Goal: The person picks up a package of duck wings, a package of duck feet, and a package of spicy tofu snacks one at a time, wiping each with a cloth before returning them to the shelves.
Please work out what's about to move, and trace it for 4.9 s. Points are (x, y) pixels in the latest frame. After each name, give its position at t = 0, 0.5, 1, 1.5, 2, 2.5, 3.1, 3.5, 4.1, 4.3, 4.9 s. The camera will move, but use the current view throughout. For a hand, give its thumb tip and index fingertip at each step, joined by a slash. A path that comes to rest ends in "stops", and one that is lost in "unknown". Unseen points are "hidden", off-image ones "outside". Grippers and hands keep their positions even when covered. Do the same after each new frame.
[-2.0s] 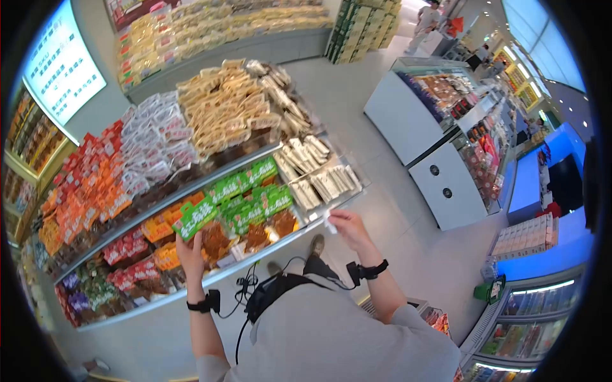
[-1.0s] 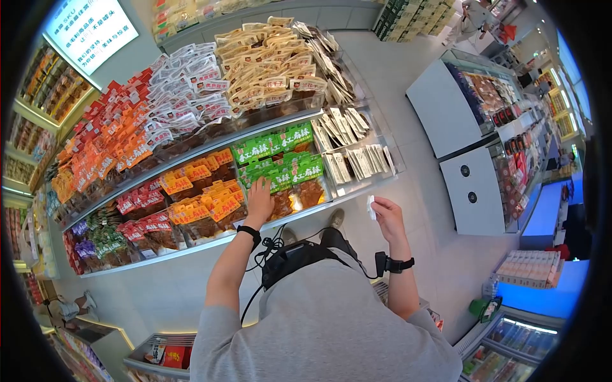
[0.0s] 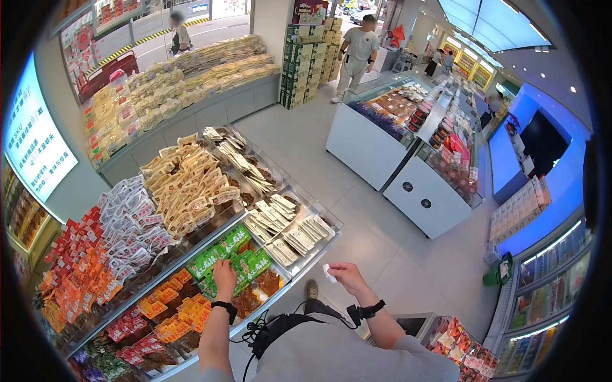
white wiping cloth: (329, 273) (322, 271) (315, 274) (317, 278) (271, 286) (239, 297) (225, 318) hidden hidden hidden hidden
green-topped snack package: hidden hidden hidden hidden (215, 285) (218, 292) (202, 296) (200, 294) (207, 292) (208, 300) (231, 297)
left hand: (232, 268)/(230, 263) (220, 268)/(217, 266) (206, 276)/(199, 272) (202, 279)/(200, 279) (191, 287)/(187, 284) (230, 308)/(225, 298) (210, 312)/(200, 297) (207, 311)/(199, 299) (216, 311)/(204, 299) (213, 314)/(200, 304) (235, 319)/(220, 308)
right hand: (330, 270)/(328, 266) (323, 269)/(321, 265) (316, 271)/(313, 267) (317, 275)/(315, 270) (273, 286)/(267, 279) (241, 298)/(235, 292) (235, 321)/(225, 316) (232, 324)/(222, 317) (238, 318)/(231, 313) (249, 305)/(240, 300) (230, 304)/(225, 297)

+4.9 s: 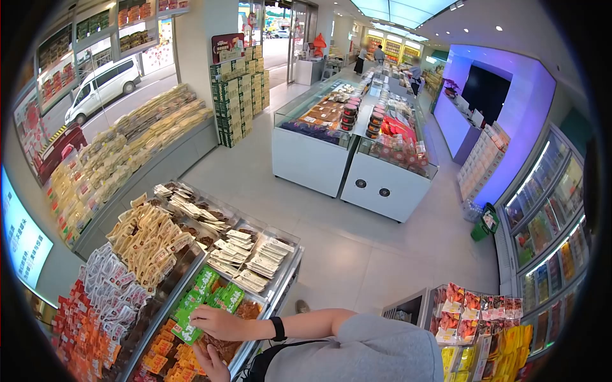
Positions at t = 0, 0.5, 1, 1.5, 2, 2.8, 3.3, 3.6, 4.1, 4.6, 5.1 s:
white wiping cloth: hidden (201, 352) (207, 376) (223, 360) (237, 344) (315, 282) (296, 282) (286, 285) (279, 288) stops
green-topped snack package: (203, 327) (180, 342) (175, 360) (191, 353) (176, 360) (236, 308) (238, 309) (240, 305) (239, 309) stops
left hand: (211, 345)/(198, 339) (193, 357)/(188, 350) (186, 371)/(177, 364) (192, 369)/(188, 360) (176, 370)/(178, 367) (237, 319)/(232, 319) (238, 323)/(242, 323) (241, 323)/(240, 320) (238, 328)/(240, 331) stops
right hand: (202, 331)/(195, 326) (213, 351)/(203, 349) (212, 369)/(206, 371) (208, 362)/(198, 359) (239, 343)/(233, 340) (316, 278)/(313, 275) (296, 278)/(294, 275) (286, 281)/(284, 278) (278, 284)/(275, 281) stops

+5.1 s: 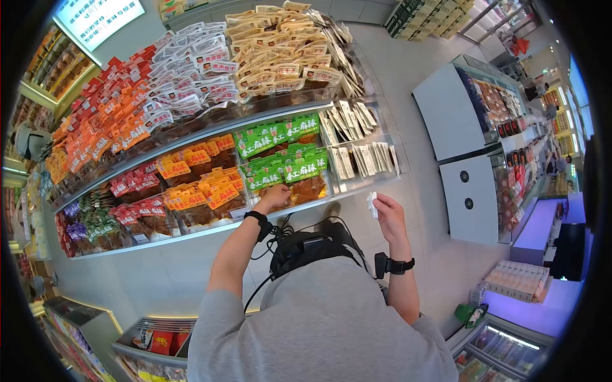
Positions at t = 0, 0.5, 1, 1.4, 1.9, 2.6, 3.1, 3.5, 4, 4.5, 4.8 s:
white wiping cloth: (372, 203) (389, 210) (379, 202) (380, 205) (348, 198) (342, 200) (327, 203) (277, 237) (265, 246) (223, 233) (114, 246)
orange-topped spicy tofu package: (188, 207) (188, 207) (188, 207) (188, 207) (188, 207) (188, 207) (188, 207) (189, 207) (190, 204) (142, 217) (128, 250)
left hand: (290, 192)/(289, 193) (305, 190)/(297, 193) (305, 179)/(298, 180) (297, 184)/(292, 182) (239, 199)/(233, 195) (206, 212)/(194, 211) (195, 206)/(177, 206) (188, 209)/(180, 209) (192, 215)/(186, 210) (131, 222)/(131, 211) (118, 256)/(112, 235)
right hand: (377, 201)/(375, 195) (393, 206)/(391, 201) (383, 200)/(381, 194) (383, 202)/(381, 195) (350, 195)/(349, 187) (343, 195)/(341, 188) (326, 199)/(326, 193) (279, 234)/(280, 227) (266, 242)/(267, 235) (223, 233)/(223, 225) (121, 250)/(114, 246)

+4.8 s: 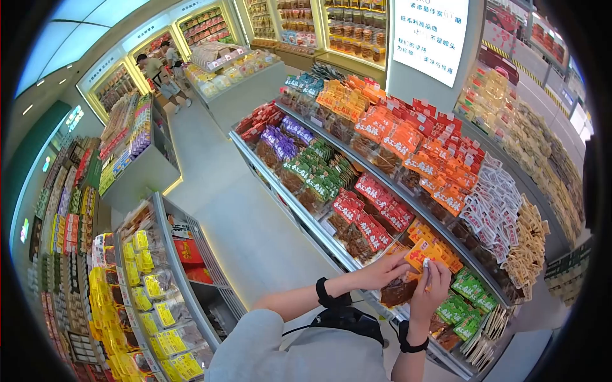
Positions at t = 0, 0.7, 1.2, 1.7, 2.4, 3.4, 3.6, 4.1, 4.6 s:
white wiping cloth: (426, 263) (391, 271) (384, 280) (404, 312) (421, 339) (425, 343) (426, 340) (422, 340) (421, 334)
orange-topped spicy tofu package: (413, 270) (407, 259) (410, 251) (404, 267) (404, 255) (397, 266) stops
left hand: (409, 266)/(418, 248) (393, 257)/(401, 242) (394, 250)/(400, 241) (401, 256)/(407, 255) (399, 252)/(402, 250) (392, 263)/(403, 252) (391, 262)/(401, 251) (380, 255)/(383, 250) (348, 205)/(350, 203)
right hand: (427, 272)/(431, 265) (403, 275)/(404, 267) (389, 291)/(389, 282) (402, 293)/(404, 284) (422, 338)/(425, 334) (428, 343)/(431, 340) (429, 340)/(432, 338) (426, 339)/(430, 330) (427, 328)/(422, 329)

